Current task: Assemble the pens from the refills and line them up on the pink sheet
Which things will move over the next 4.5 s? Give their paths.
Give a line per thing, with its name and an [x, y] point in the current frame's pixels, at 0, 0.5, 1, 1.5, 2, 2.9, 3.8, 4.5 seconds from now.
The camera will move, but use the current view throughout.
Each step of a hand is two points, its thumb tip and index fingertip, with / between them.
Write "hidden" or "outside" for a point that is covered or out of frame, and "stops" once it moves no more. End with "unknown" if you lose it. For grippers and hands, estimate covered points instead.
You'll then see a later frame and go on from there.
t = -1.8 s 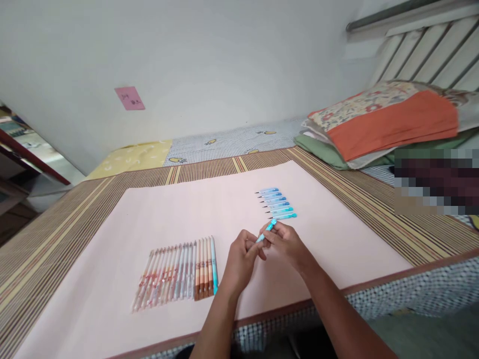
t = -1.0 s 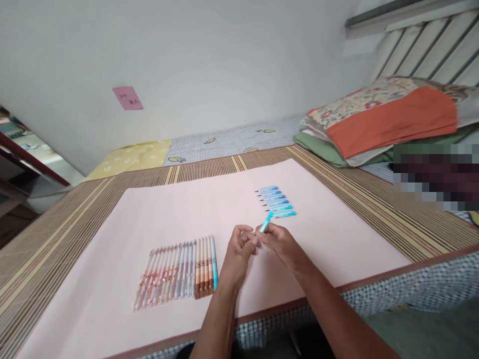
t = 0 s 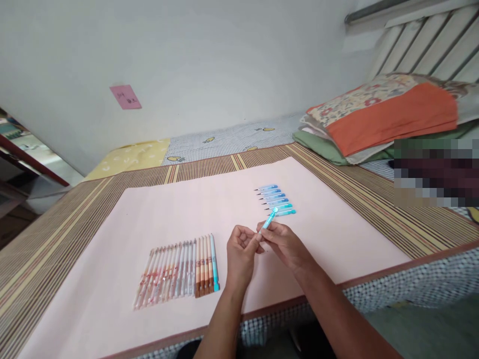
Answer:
light blue pen with turquoise top: [264, 227] [266, 229] [266, 226] [267, 231] [264, 228] [258, 229] [255, 229] [252, 243]
left hand: [262, 233]/[254, 238] [260, 234]/[267, 245] [263, 236]/[263, 242] [266, 236]/[261, 246] [262, 233]/[262, 243] [246, 229]/[243, 232] [245, 230]/[243, 234] [242, 227]/[240, 239]
right hand: [260, 229]/[258, 231] [267, 227]/[263, 227] [266, 222]/[262, 224] [266, 225]/[262, 227] [265, 225]/[257, 227] [281, 214]/[264, 218] [279, 218]/[263, 220] [255, 243]/[255, 244]

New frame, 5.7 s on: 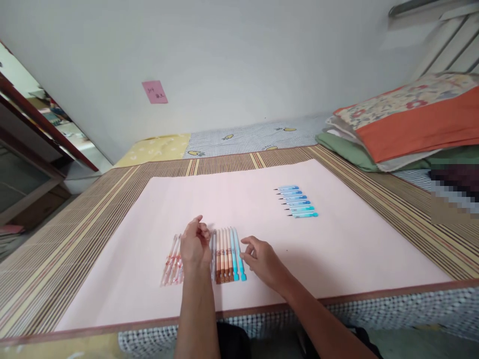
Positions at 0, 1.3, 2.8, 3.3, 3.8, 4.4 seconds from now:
left hand: [200, 217]/[201, 217] [207, 219]/[207, 217] [212, 218]/[211, 218] [212, 218]/[212, 217] [214, 217]/[214, 216] [222, 216]/[221, 216]
right hand: [242, 254]/[239, 244] [249, 282]/[245, 277] [245, 285]/[240, 268] [251, 282]/[241, 266] [267, 248]/[262, 246] [313, 221]/[302, 214]

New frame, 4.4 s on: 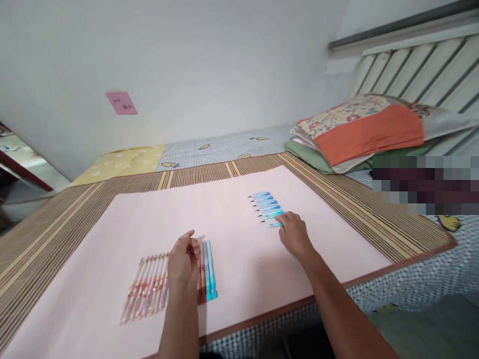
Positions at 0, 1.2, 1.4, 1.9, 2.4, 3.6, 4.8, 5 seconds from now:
turquoise pen upper barrel: [280, 224] [277, 236] [277, 236] [277, 236] [277, 236] [277, 236] hidden hidden
pale blue pen front barrel: hidden [261, 225] [238, 241] [224, 233] [227, 238] [237, 236] [252, 260] [254, 256]
thin white pen refill: hidden hidden hidden [277, 233] [270, 229] [261, 228] [256, 238] [256, 238]
left hand: [193, 233]/[193, 232] [227, 231]/[226, 230] [240, 237]/[238, 236] [222, 233]/[221, 235] [225, 241]/[224, 238] [237, 237]/[236, 233] [254, 249]/[261, 252] [257, 251]/[261, 250]
right hand: [285, 226]/[275, 220] [272, 226]/[263, 224] [248, 238]/[241, 238] [294, 228]/[288, 229] [286, 233]/[284, 237] [279, 220]/[277, 225] [258, 225]/[255, 234] [255, 226]/[252, 234]

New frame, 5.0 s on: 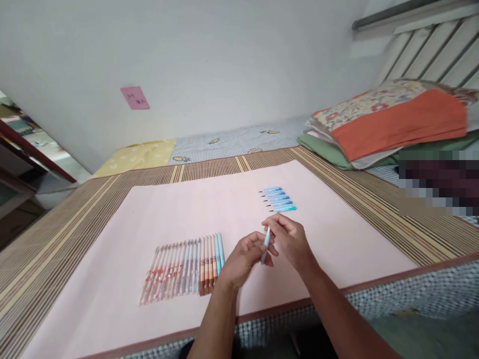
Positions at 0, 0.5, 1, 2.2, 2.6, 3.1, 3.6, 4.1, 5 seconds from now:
turquoise pen upper barrel: hidden [286, 232] [282, 225] [291, 226] [289, 224] [281, 219] stops
pale blue pen front barrel: [266, 249] [254, 234] [253, 232] [260, 236] [268, 242] stops
thin white pen refill: [268, 231] [256, 220] [257, 220] hidden hidden hidden hidden hidden hidden
left hand: [269, 245]/[273, 244] [258, 236]/[261, 235] [255, 232]/[259, 234] [258, 241]/[267, 234] [267, 240]/[278, 244] [273, 242]/[268, 242] [273, 240]/[267, 242] [273, 240]/[268, 243] [271, 239]/[272, 250]
right hand: [267, 220]/[264, 227] [292, 232]/[288, 227] [283, 227]/[283, 228] [289, 226]/[289, 225] [279, 231]/[276, 229] [267, 232]/[270, 231] [266, 231]/[268, 230] [267, 229]/[268, 233] [268, 227]/[269, 233]

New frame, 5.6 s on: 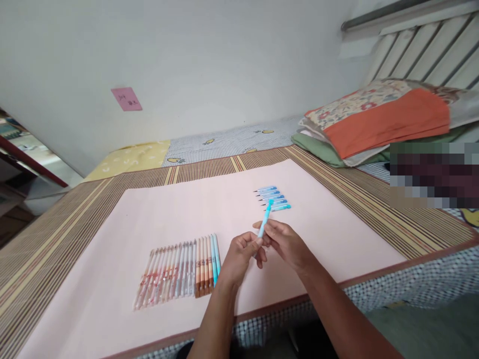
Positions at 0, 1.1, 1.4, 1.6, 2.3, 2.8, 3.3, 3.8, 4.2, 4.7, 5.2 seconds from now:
turquoise pen upper barrel: [267, 213] [269, 220] [267, 219] [271, 222] [258, 245] [244, 267] [228, 273] [227, 274] stops
pale blue pen front barrel: [260, 236] [258, 249] [258, 250] [258, 251] [238, 238] [233, 244] [222, 247] [221, 248] [220, 247] stops
left hand: [264, 237]/[264, 249] [262, 239]/[268, 252] [260, 239]/[269, 252] [261, 240]/[270, 254] [213, 225]/[215, 227] [197, 224]/[201, 224] [200, 225]/[203, 225] [203, 224]/[206, 225] [205, 224]/[209, 224] [204, 225]/[208, 225] [197, 225]/[200, 224]
right hand: [266, 224]/[256, 228] [280, 218]/[271, 208] [278, 217]/[269, 207] [282, 215]/[272, 202] [254, 247]/[255, 249] [240, 254]/[247, 260] [232, 257]/[232, 264] [242, 275]/[226, 277] [239, 277]/[222, 276] [239, 276]/[221, 272] [250, 246]/[243, 245]

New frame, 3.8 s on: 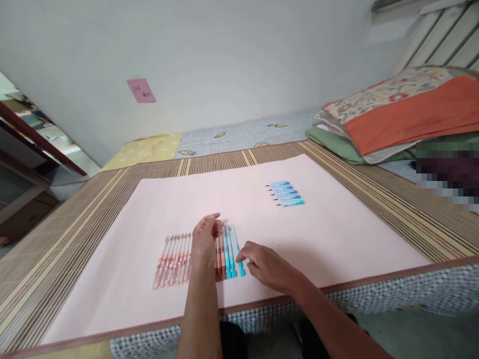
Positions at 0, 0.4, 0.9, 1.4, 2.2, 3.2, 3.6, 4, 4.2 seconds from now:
turquoise pen upper barrel: [294, 203] [294, 203] [294, 203] [294, 203] [294, 207] [312, 217] stops
pale blue pen front barrel: hidden hidden hidden hidden [289, 203] [294, 214] [293, 211] [264, 225] [258, 220]
thin white pen refill: hidden hidden hidden hidden [287, 206] [288, 217] [288, 217] hidden hidden
left hand: [217, 214]/[219, 215] [219, 214]/[222, 215] [218, 215]/[221, 215] [211, 215]/[213, 214] [220, 214]/[221, 214] [237, 214]/[239, 215] [242, 215]/[244, 217] [269, 225]/[269, 226] [261, 221]/[262, 222]
right hand: [254, 264]/[238, 265] [250, 267]/[234, 264] [250, 266]/[233, 261] [262, 238]/[255, 236] [301, 209]/[289, 201] [308, 212]/[301, 212] [304, 210]/[301, 212] [266, 222]/[265, 223] [273, 216]/[269, 210]

